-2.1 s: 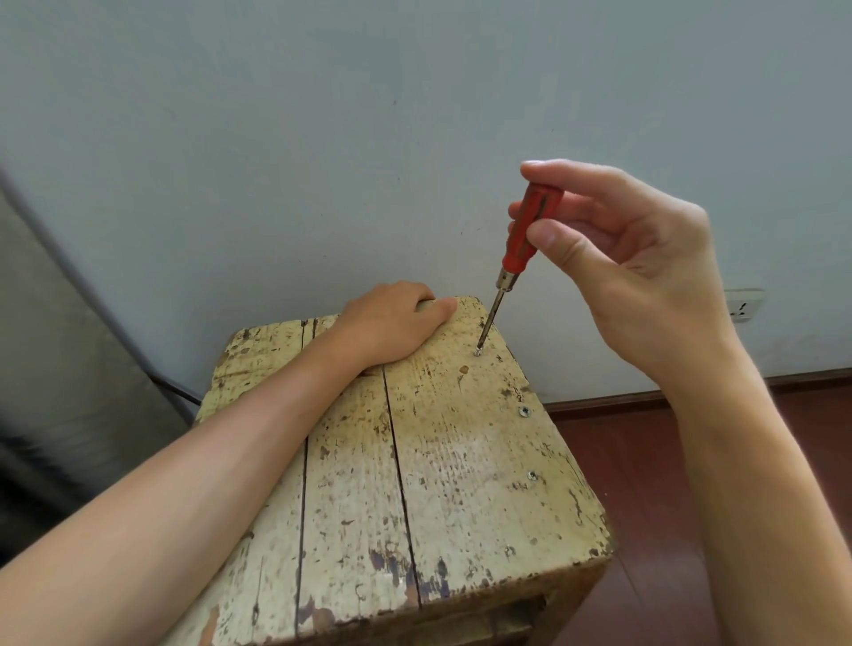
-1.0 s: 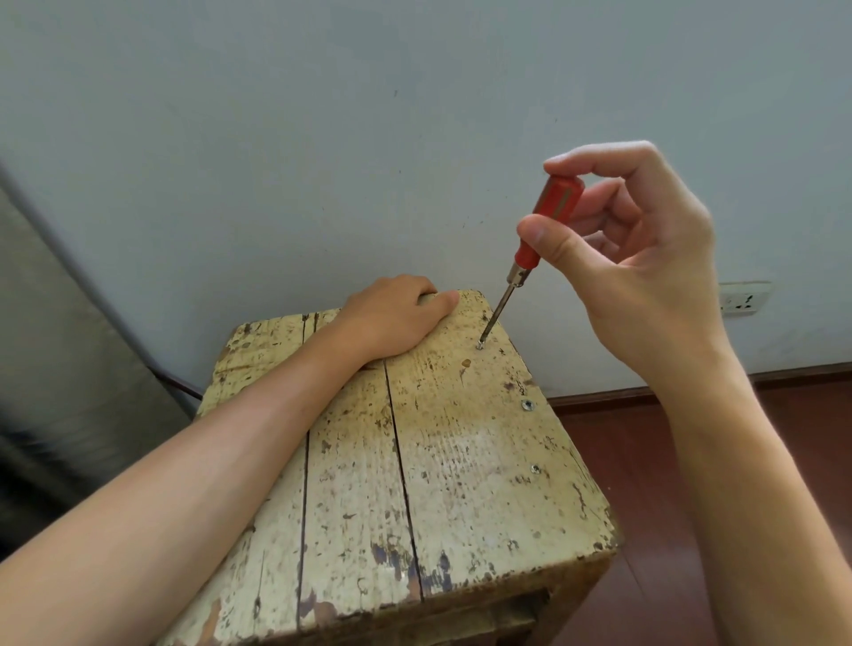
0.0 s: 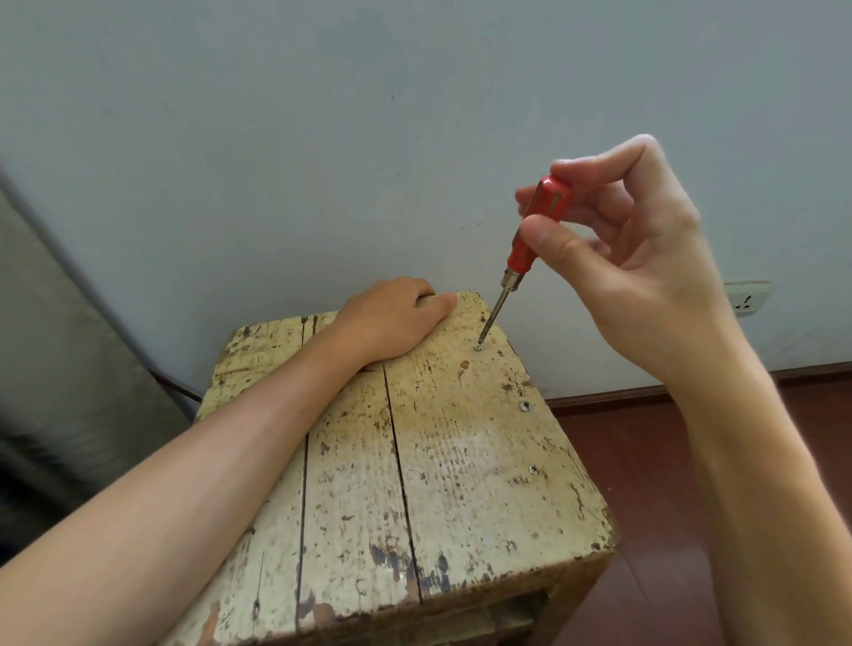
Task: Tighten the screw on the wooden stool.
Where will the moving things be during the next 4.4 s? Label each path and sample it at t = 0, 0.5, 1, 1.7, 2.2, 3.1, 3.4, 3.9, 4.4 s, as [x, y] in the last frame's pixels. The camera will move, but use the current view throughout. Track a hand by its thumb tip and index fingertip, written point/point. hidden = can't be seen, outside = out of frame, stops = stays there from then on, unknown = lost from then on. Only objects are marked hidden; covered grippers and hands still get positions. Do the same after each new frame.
right hand: [524, 232]/[565, 190] [514, 221]/[529, 164] [544, 236]/[535, 160] [518, 226]/[528, 172] [539, 232]/[538, 172] [534, 237]/[546, 177] [521, 232]/[547, 175] [535, 239]/[544, 179] [536, 243]/[539, 172]

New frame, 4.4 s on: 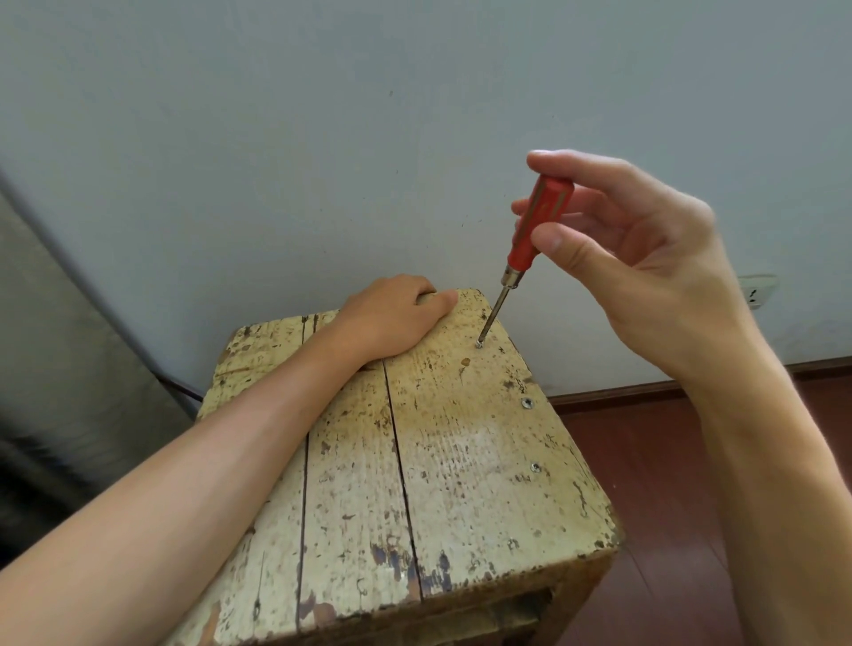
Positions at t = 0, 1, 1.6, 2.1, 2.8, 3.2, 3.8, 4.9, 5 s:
right hand: [536, 238]/[538, 166] [558, 227]/[554, 155] [524, 216]/[544, 165] [542, 228]/[558, 175] [545, 227]/[540, 167] [533, 224]/[550, 175] [548, 232]/[546, 168] stops

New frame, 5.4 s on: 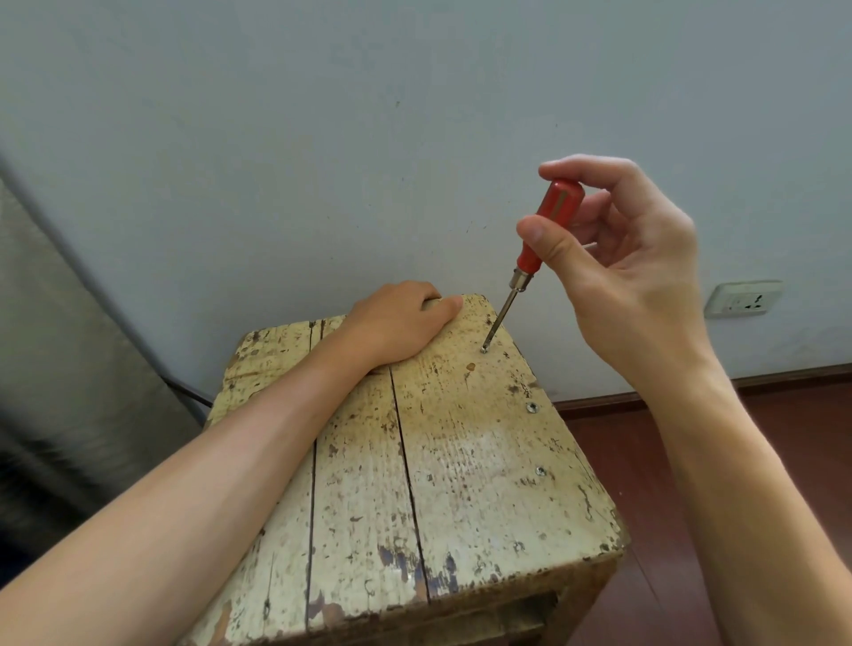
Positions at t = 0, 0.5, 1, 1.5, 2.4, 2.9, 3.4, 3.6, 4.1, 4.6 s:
right hand: [526, 227]/[546, 180] [549, 232]/[554, 181] [546, 223]/[543, 177] [526, 222]/[549, 182] [514, 237]/[521, 181] [551, 240]/[538, 183] [552, 230]/[544, 176] [560, 238]/[548, 174] [547, 228]/[545, 185] [546, 241]/[547, 175]

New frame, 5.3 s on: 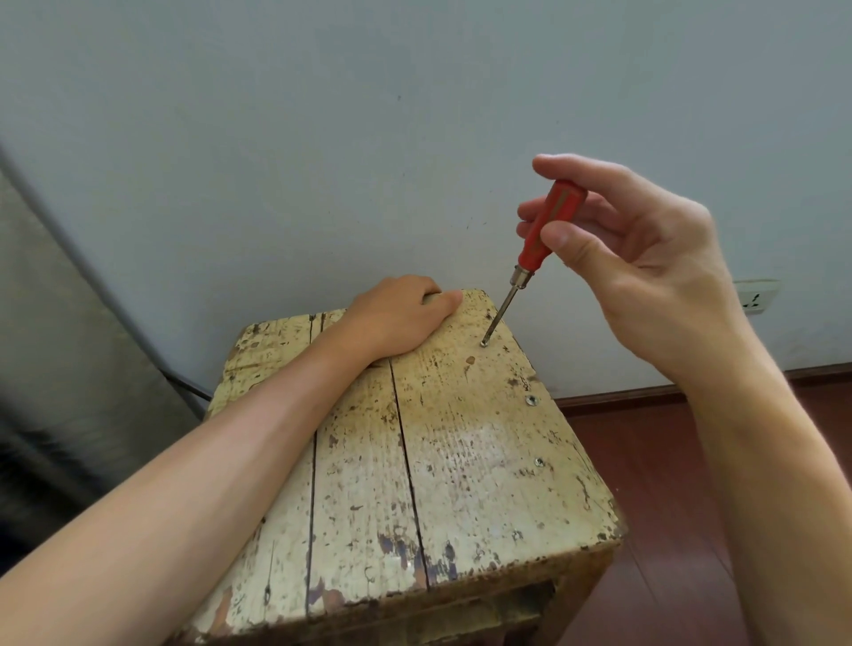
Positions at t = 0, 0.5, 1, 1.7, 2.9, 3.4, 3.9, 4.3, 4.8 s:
right hand: [550, 233]/[542, 168] [532, 234]/[533, 176] [519, 234]/[545, 179] [523, 225]/[536, 179] [533, 228]/[531, 170] [516, 236]/[528, 183] [545, 236]/[537, 172] [513, 223]/[533, 180] [536, 239]/[537, 176]

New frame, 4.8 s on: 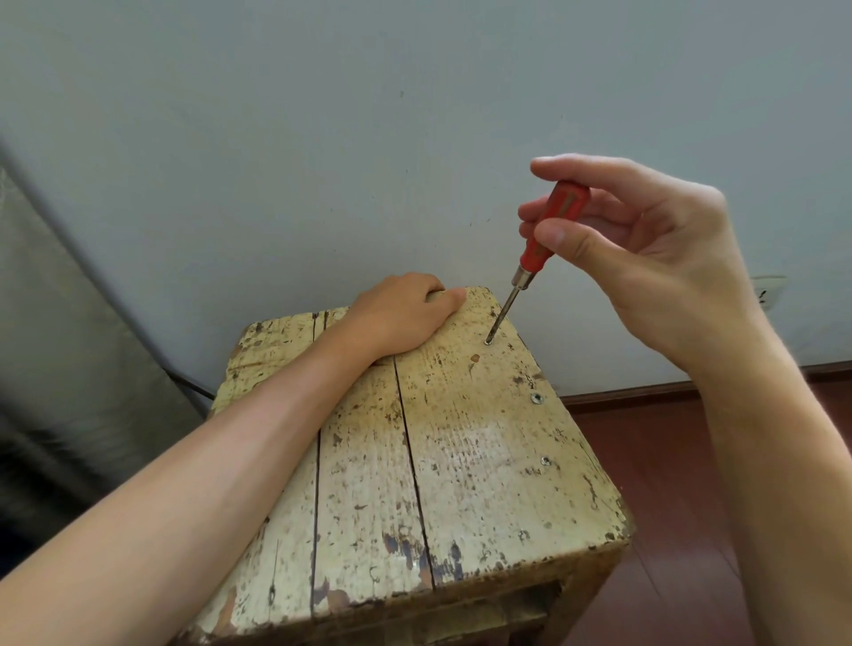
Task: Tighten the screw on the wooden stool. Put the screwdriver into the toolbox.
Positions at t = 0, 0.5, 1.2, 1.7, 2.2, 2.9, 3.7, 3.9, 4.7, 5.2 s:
red-handled screwdriver: [537, 253] [536, 250] [534, 250] [536, 252] [546, 255] [531, 253] [515, 267] [518, 269] [535, 230] outside
left hand: [464, 287]/[446, 310] [464, 287]/[448, 308] [464, 287]/[448, 311] [465, 287]/[447, 312] [465, 287]/[447, 310] [465, 287]/[445, 313] [465, 287]/[447, 311] [465, 286]/[447, 312] [465, 284]/[450, 296] [230, 326]/[247, 400]
right hand: [542, 235]/[543, 170] [541, 226]/[543, 179] [527, 218]/[524, 159] [534, 218]/[535, 170] [553, 219]/[546, 188] [496, 164]/[478, 134] [527, 152]/[555, 193] [547, 153]/[575, 194] [500, 166]/[522, 240] outside/[827, 32]

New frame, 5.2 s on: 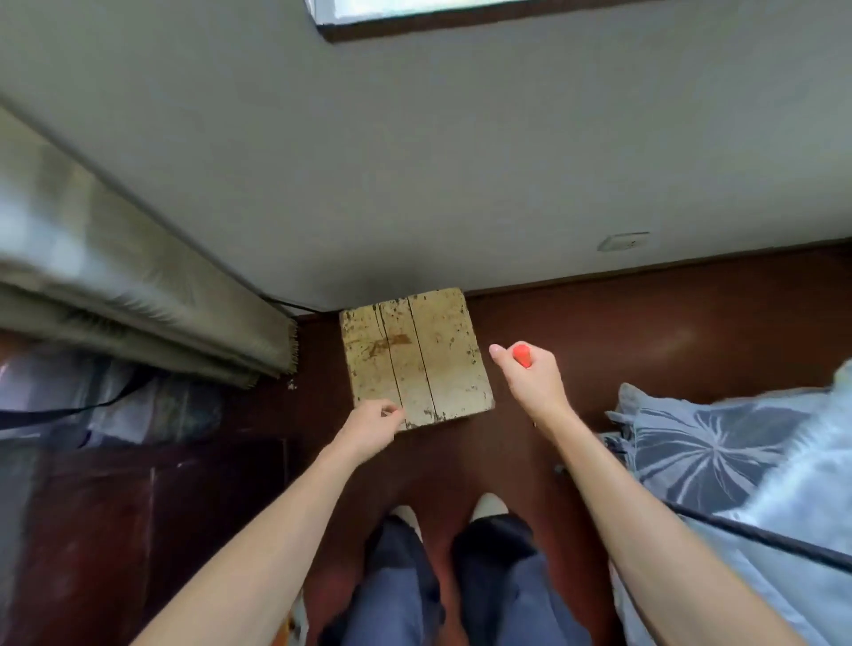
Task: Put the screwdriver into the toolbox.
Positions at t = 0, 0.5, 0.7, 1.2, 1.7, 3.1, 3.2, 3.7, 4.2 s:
red-handled screwdriver: [522, 357] [607, 597] outside [627, 615] [336, 503] outside outside outside hidden
left hand: [404, 413]/[404, 418] outside outside outside outside outside outside unknown
right hand: [493, 349]/[515, 380] [564, 590]/[610, 621] outside [580, 599]/outside [284, 543]/[347, 539] outside outside outside unknown

